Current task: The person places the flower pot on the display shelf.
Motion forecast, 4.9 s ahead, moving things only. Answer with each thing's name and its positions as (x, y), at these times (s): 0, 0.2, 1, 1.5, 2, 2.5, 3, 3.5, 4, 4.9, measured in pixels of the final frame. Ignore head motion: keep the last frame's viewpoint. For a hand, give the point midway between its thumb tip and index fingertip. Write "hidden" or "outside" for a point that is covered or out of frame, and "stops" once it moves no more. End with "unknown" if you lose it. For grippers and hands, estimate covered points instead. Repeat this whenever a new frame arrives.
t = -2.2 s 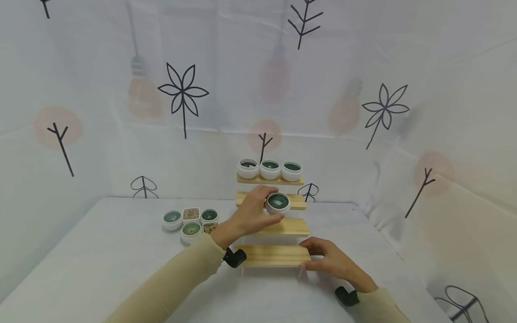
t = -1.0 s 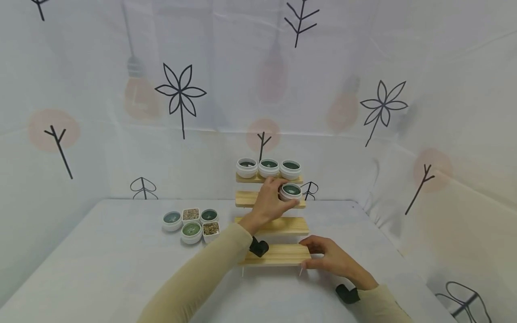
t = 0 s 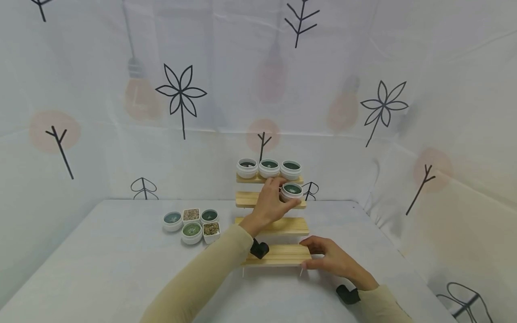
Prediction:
left hand: (301, 192) (298, 193) (264, 209) (234, 217) (211, 220) (205, 225) (203, 230) (202, 232) (201, 233) (201, 229)

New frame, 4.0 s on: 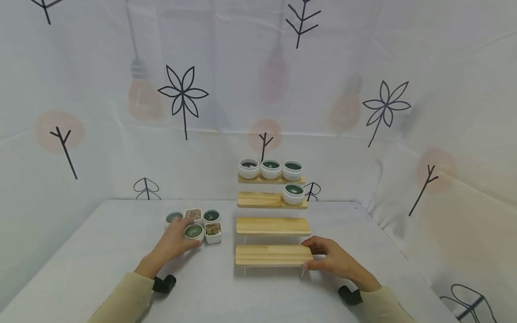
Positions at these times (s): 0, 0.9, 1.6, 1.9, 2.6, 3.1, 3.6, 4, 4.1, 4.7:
round white pot with light green succulent: (194, 233) (192, 229) (205, 225) (213, 225) (241, 209) (260, 196) (269, 193) stops
left hand: (203, 234) (203, 229) (215, 225) (224, 225) (253, 210) (271, 196) (279, 193) stops

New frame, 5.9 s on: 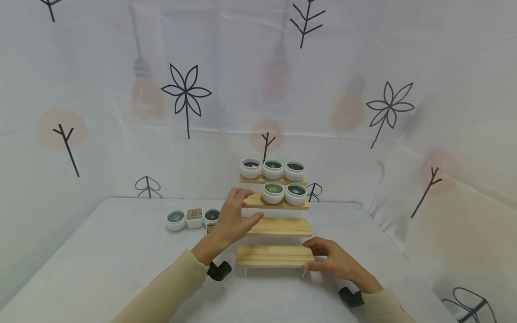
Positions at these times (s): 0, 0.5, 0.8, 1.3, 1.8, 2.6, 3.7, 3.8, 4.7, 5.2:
square white pot with yellow-brown succulent: (210, 229) (210, 229) (210, 229) (210, 229) (215, 231) (215, 232) (215, 234) (216, 234) (218, 218) (229, 197)
left hand: (265, 204) (243, 213) (233, 217) (227, 222) (225, 228) (225, 232) (226, 233) (226, 233) (229, 217) (240, 197)

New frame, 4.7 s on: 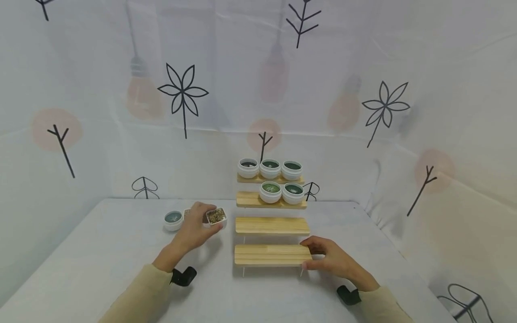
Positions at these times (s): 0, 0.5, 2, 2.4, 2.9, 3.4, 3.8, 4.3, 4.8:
square white pot with yellow-brown succulent: (216, 218) (227, 197) (250, 190) stops
left hand: (226, 217) (237, 197) (258, 188) (257, 188) (247, 195) (232, 209) (220, 216) (205, 214) (191, 212)

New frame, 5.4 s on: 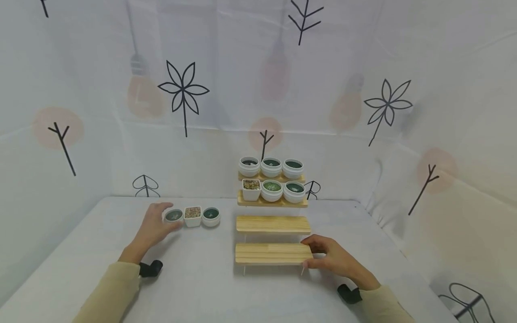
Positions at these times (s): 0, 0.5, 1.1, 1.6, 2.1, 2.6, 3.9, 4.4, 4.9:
round white pot with blue-green succulent: (173, 217) (173, 217) (173, 218) (170, 220) (177, 212) (198, 215) (274, 219) (288, 218) (294, 218)
left hand: (182, 215) (182, 217) (181, 219) (177, 221) (185, 212) (206, 215) (283, 220) (298, 219) (303, 219)

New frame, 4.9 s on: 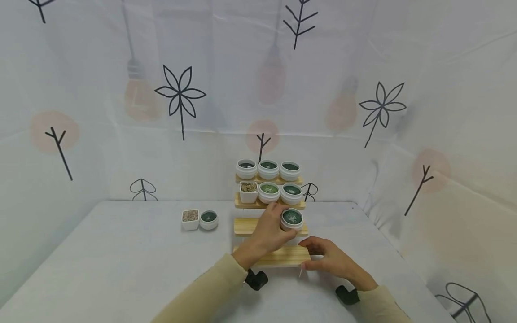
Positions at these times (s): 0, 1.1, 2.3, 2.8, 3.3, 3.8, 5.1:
left hand: (300, 220) (304, 218) (275, 233) (250, 229) (223, 216) (207, 214) (201, 216)

